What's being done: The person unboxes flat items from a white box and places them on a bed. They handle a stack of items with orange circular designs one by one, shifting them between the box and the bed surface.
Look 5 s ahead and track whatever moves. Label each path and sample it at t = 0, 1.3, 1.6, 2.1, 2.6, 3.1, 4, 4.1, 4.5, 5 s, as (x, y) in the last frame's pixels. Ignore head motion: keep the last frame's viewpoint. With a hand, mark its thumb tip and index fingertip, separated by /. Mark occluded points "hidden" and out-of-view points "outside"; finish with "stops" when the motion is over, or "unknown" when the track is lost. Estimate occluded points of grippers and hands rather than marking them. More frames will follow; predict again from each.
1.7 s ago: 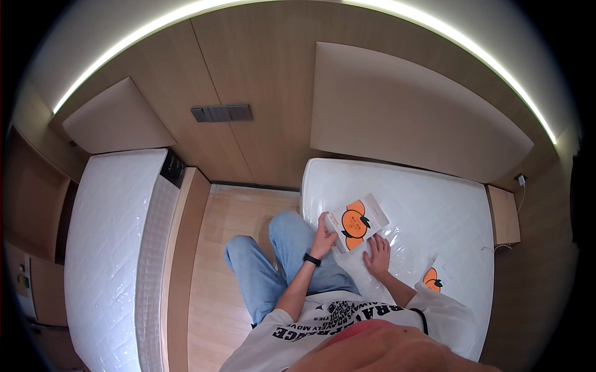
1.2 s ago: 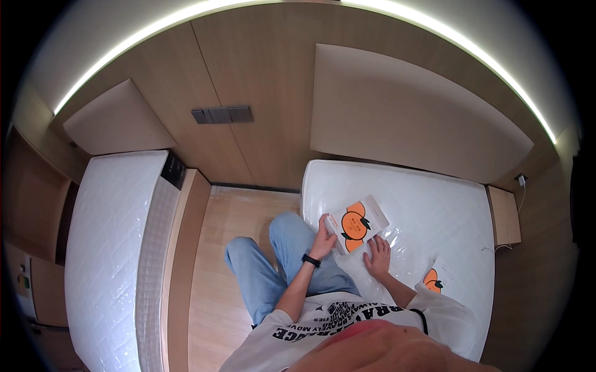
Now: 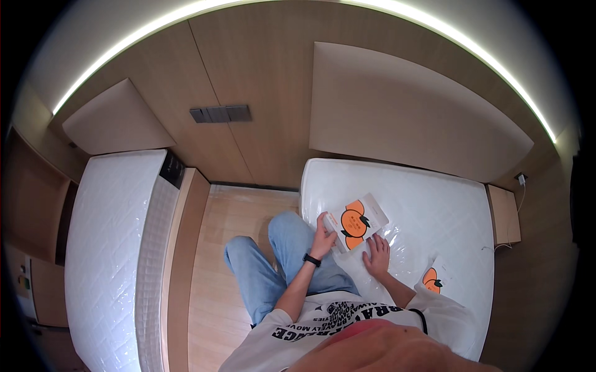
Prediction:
white box with orange fruit design: (356, 223) (358, 223) (359, 223) (359, 223) (360, 222) (360, 222) (359, 224) (349, 228) (300, 235) (380, 274)
white box with orange fruit design: (433, 277) (433, 277) (433, 277) (433, 277) (433, 277) (433, 277) (433, 277) (433, 277) (433, 277) (436, 292)
left hand: (335, 234)/(325, 213) (336, 235)/(328, 213) (337, 236)/(328, 213) (338, 235)/(328, 213) (338, 236)/(328, 212) (339, 235)/(327, 213) (345, 219)/(329, 196) (335, 222)/(320, 199) (286, 238)/(270, 219) (365, 262)/(365, 247)

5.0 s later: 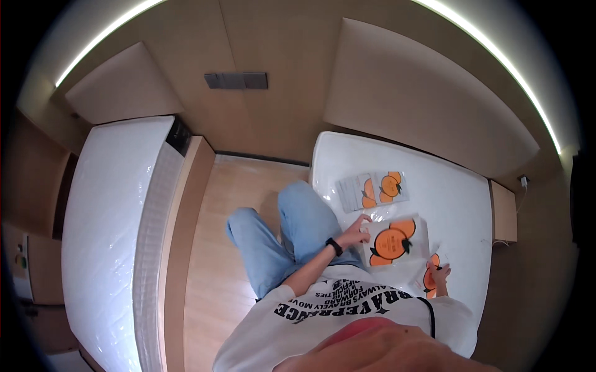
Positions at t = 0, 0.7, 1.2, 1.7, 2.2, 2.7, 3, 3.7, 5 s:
white box with orange fruit design: (393, 242) (390, 256) stops
white box with orange fruit design: (434, 274) (439, 258) (408, 219) (382, 216) (383, 207) (385, 223) (384, 218) (366, 237) (311, 227)
left hand: (369, 237)/(370, 222) (369, 250)/(373, 234) (366, 242)/(364, 227) (362, 227)/(362, 213) (363, 224)/(360, 209) (357, 223)/(361, 214) (357, 219)/(363, 214) (339, 211)/(357, 212) (306, 221)/(288, 201)
right hand: (433, 266)/(450, 264) (451, 253)/(456, 252) (418, 213)/(414, 207) (394, 206)/(384, 207) (390, 198)/(382, 201) (396, 215)/(387, 218) (395, 211)/(385, 213) (379, 225)/(371, 226) (325, 220)/(328, 215)

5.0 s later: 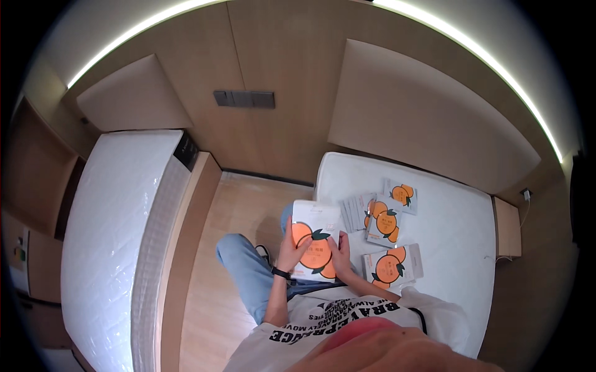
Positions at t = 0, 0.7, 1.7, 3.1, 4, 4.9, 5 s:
white box with orange fruit design: (315, 244) (282, 233) (286, 232) hidden hidden (288, 231) (288, 231)
silver sachet with orange print: (385, 221) (382, 220) (383, 214) (384, 214) (384, 214) (399, 204) (401, 200)
left hand: (310, 239)/(294, 218) (273, 235)/(277, 228) (276, 234)/(279, 228) unknown
right hand: (330, 239)/(332, 233) (372, 228)/(390, 211) (370, 237)/(380, 219) (374, 238)/(379, 220) (375, 238)/(379, 220) (404, 216)/(405, 204) (411, 209)/(410, 199)

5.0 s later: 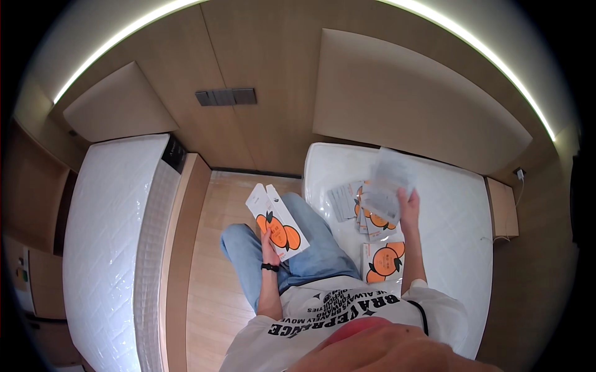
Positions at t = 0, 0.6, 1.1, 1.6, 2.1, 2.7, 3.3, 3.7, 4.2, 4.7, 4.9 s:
white box with orange fruit design: (278, 225) (300, 214) (290, 199) (292, 205) (298, 224) (291, 229) (332, 240) (333, 238) (309, 229) (303, 234) (298, 235)
silver sachet with orange print: (388, 185) (381, 153) (396, 192) (368, 182) (362, 236) (366, 212) (344, 227) (342, 229) hidden hidden hidden
silver sachet with orange print: (378, 220) (378, 220) (378, 220) (378, 220) (378, 220) (378, 220) (378, 220) (378, 220) (373, 211) (373, 213) (382, 197)
left hand: (269, 229)/(271, 221) (282, 226)/(274, 216) (283, 216)/(272, 208) (279, 212)/(277, 206) (285, 227)/(292, 222) (279, 234)/(276, 227) (313, 250)/(306, 237) (316, 250)/(308, 235) (300, 242)/(289, 228) (296, 240)/(285, 230) (293, 244)/(283, 234)
right hand: (399, 194)/(398, 183) (391, 171)/(390, 160) (402, 183)/(393, 179) (391, 183)/(383, 177) (362, 218)/(345, 215) (378, 214)/(378, 203) (361, 231)/(357, 224) (370, 221)/(366, 213) (362, 210)/(377, 193) (373, 217)/(380, 198) (399, 193)/(402, 184)

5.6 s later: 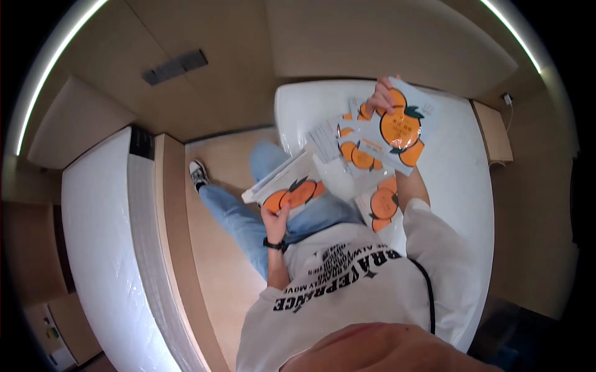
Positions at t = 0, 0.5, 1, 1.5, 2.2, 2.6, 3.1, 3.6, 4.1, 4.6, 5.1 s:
white box with orange fruit design: (289, 188) (288, 179) (288, 180) (283, 181) (318, 194) (328, 194) (333, 199) (310, 201) (317, 200) (315, 200) (301, 201)
silver sachet with orange print: (397, 126) (368, 185) (355, 195) (341, 195) (322, 190) (354, 197) (322, 201) hidden hidden hidden hidden
silver sachet with orange print: (362, 156) (362, 156) (362, 156) (362, 156) (362, 156) (362, 156) (362, 156) (360, 159) (405, 122) (317, 196) hidden
left hand: (288, 203)/(278, 193) (285, 194)/(276, 185) (283, 194)/(274, 186) (280, 197)/(273, 188) (302, 218)/(293, 202) (311, 215)/(305, 202) (316, 217)/(308, 200) (305, 214)/(300, 201) (308, 213)/(305, 201) (310, 218)/(300, 201) (297, 215)/(290, 203)
right hand: (400, 79)/(393, 88) (365, 150)/(356, 152) (362, 202)/(354, 193) (357, 204)/(355, 194) (359, 153)/(351, 147) (378, 151)/(374, 140) (359, 172)/(346, 164) (365, 170)/(380, 144) (395, 137)/(397, 124) (361, 152)/(352, 141) (378, 144)/(395, 126)

